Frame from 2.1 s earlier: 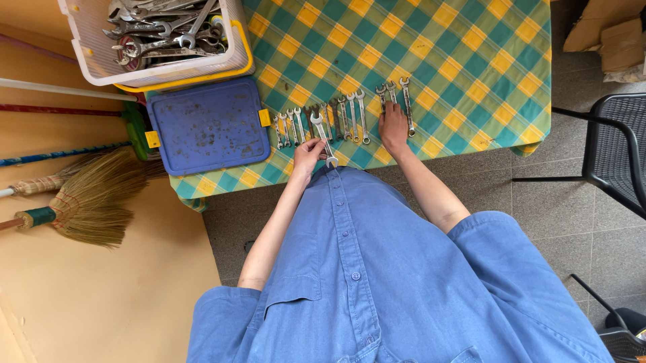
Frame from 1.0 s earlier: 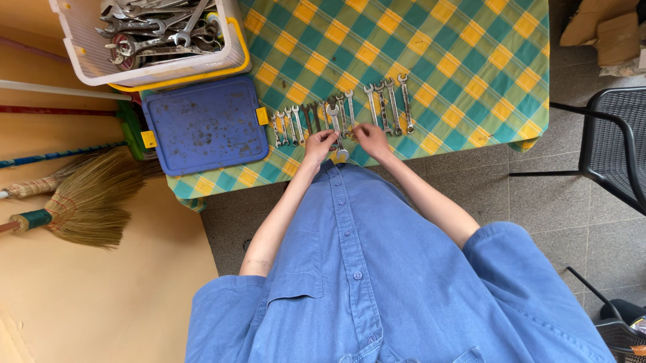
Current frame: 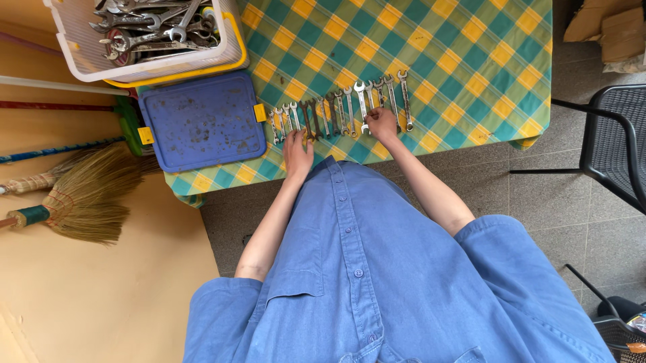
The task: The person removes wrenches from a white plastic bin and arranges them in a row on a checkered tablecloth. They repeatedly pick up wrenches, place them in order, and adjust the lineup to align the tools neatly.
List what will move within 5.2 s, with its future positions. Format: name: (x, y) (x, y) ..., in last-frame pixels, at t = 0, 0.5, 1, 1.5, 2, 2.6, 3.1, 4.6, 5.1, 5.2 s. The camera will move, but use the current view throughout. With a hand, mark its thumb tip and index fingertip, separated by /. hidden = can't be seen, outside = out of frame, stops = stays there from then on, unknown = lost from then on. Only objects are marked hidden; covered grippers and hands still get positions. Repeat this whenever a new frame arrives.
left hand: (309, 141)/(303, 130) (303, 148)/(297, 134) (304, 150)/(297, 134) (305, 150)/(296, 133) (305, 151)/(296, 134) (305, 150)/(297, 135) (298, 147)/(293, 132) (92, 20)/(87, 7) (125, 26)/(118, 11) (126, 27)/(117, 10)
right hand: (365, 115)/(368, 114) (375, 115)/(374, 111) (377, 114)/(376, 109) (386, 110)/(387, 103) (399, 108)/(397, 101) (407, 105)/(407, 94) (402, 107)/(404, 93) (156, 12)/(155, 4) (171, 12)/outside (172, 14)/(163, 2)

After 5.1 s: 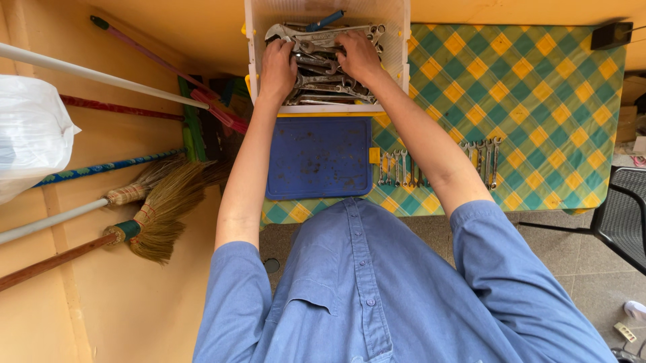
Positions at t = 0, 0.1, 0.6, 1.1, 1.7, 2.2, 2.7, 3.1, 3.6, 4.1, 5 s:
long steel combination wrench: hidden hidden hidden (319, 41) (360, 24) (354, 16) (416, 60) (401, 121) (401, 195) (471, 189) (509, 171)
left hand: (291, 59)/(292, 43) (292, 59)/(292, 43) (291, 59)/(292, 43) (286, 57)/(286, 40) (286, 59)/(288, 41) (284, 58)/(286, 40) (281, 57)/(285, 41) (347, 90)/(352, 83) (422, 167)/(424, 171) (477, 179)/(475, 173) (423, 201)/(416, 182)
right hand: (338, 55)/(337, 41) (339, 57)/(335, 44) (330, 55)/(326, 46) (328, 49)/(326, 42) (365, 33)/(364, 25) outside (442, 28)/(432, 24) (418, 107)/(410, 103) (421, 199)/(411, 197) (500, 229)/(491, 219) (527, 197)/(528, 190)

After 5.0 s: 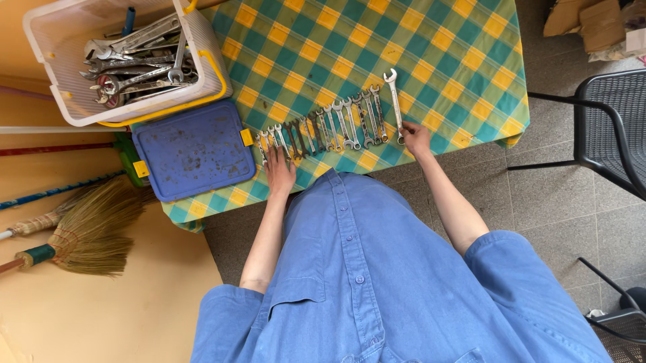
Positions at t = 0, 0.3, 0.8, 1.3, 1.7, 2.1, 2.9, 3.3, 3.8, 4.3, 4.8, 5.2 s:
large matte silver combination wrench: (180, 53) (180, 53) (180, 53) (180, 53) (180, 53) (182, 48) (188, 38) (151, 26) (226, 100) (334, 131) (420, 111) (408, 107)
left hand: (292, 161)/(278, 145) (292, 162)/(279, 146) (294, 162)/(281, 144) (271, 158)/(266, 142) (170, 140)/(171, 127) (99, 115)/(97, 102) (124, 136)/(126, 126) (128, 133)/(129, 123) (196, 144)/(199, 132) (318, 167)/(322, 164) (304, 157)/(297, 142) (294, 165)/(283, 149)
right hand: (399, 127)/(401, 119) (395, 130)/(397, 120) (394, 133)/(399, 118) (388, 132)/(392, 118) (322, 81)/(325, 66) (161, 50)/(145, 44) (163, 48)/(162, 50) (110, 32)/(111, 26) (178, 105)/(188, 103) (332, 135)/(330, 129) (421, 107)/(423, 102) (407, 102)/(409, 97)

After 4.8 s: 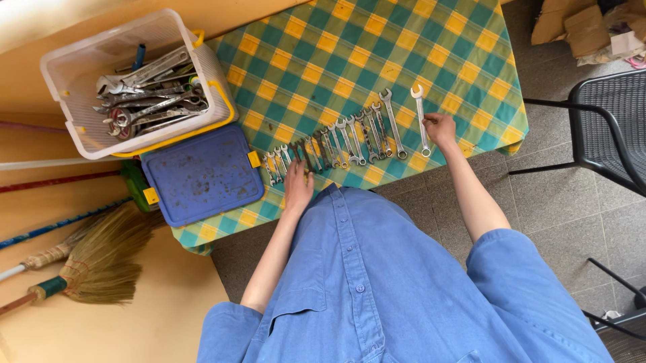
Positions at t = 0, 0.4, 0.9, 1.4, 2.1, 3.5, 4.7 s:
long steel combination wrench: (394, 124) (394, 124) (388, 118) (390, 118) (408, 115) (433, 108) (427, 106)
large matte silver combination wrench: (421, 120) (409, 117) (406, 114) (407, 114) (422, 105) (395, 118) (392, 111)
left hand: (310, 174)/(303, 159) (301, 181)/(289, 166) (304, 186)/(288, 169) (302, 186)/(286, 168) (302, 187)/(287, 170) (302, 187)/(290, 170) (302, 189)/(294, 168)
right hand: (422, 117)/(424, 112) (408, 113)/(410, 108) (390, 128)/(395, 120) (390, 129)/(399, 121) (418, 113)/(426, 107) (396, 127)/(398, 112) (426, 118)/(432, 107)

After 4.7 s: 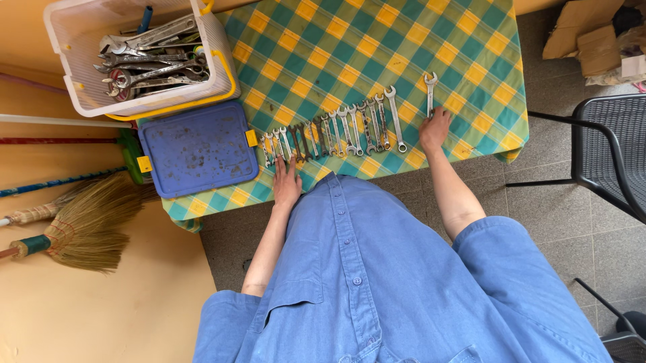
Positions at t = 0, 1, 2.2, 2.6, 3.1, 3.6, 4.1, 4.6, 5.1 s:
long steel combination wrench: (430, 105) (409, 113) (419, 110) stops
small shiny wrench: hidden hidden hidden hidden hidden (185, 80) (170, 69) (254, 142) (270, 143)
left hand: (298, 176)/(292, 154) (298, 177)/(292, 154) (142, 131)/(136, 115) (52, 89)/(42, 74) (87, 87)/(82, 77) (97, 88)/(90, 78) (116, 127)/(117, 117) (246, 157)/(251, 149) (257, 176)/(253, 158)
right hand: (427, 117)/(434, 106) (410, 126)/(412, 115) (211, 42)/(203, 31) (170, 59)/(168, 54) (178, 84)/(182, 74) (186, 80)/(186, 75) (172, 61)/(178, 60) (253, 132)/(257, 136) (267, 138)/(270, 139)

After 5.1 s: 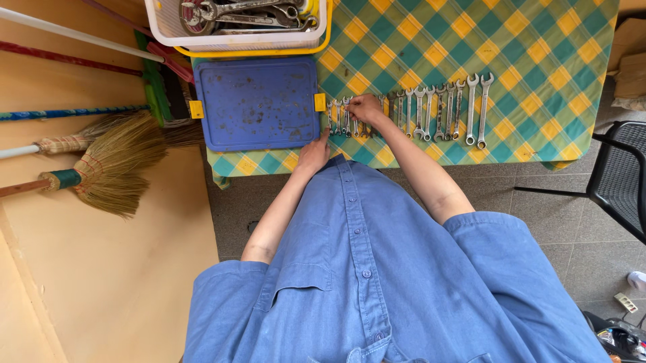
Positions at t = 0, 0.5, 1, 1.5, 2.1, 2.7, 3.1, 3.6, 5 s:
left hand: (327, 146)/(326, 126) (328, 152)/(336, 128) (329, 147)/(332, 121) (325, 145)/(330, 121) (326, 146)/(327, 121) (326, 135)/(336, 112) (332, 137)/(332, 111) (325, 149)/(321, 124) (328, 157)/(327, 129)
right hand: (346, 107)/(347, 109) (345, 116)/(346, 110) (344, 116)/(351, 114) (341, 118)/(348, 119) (335, 125)/(343, 124) (344, 120)/(347, 119) (344, 120)/(348, 113) (340, 128)/(347, 125) (356, 148)/(349, 138)

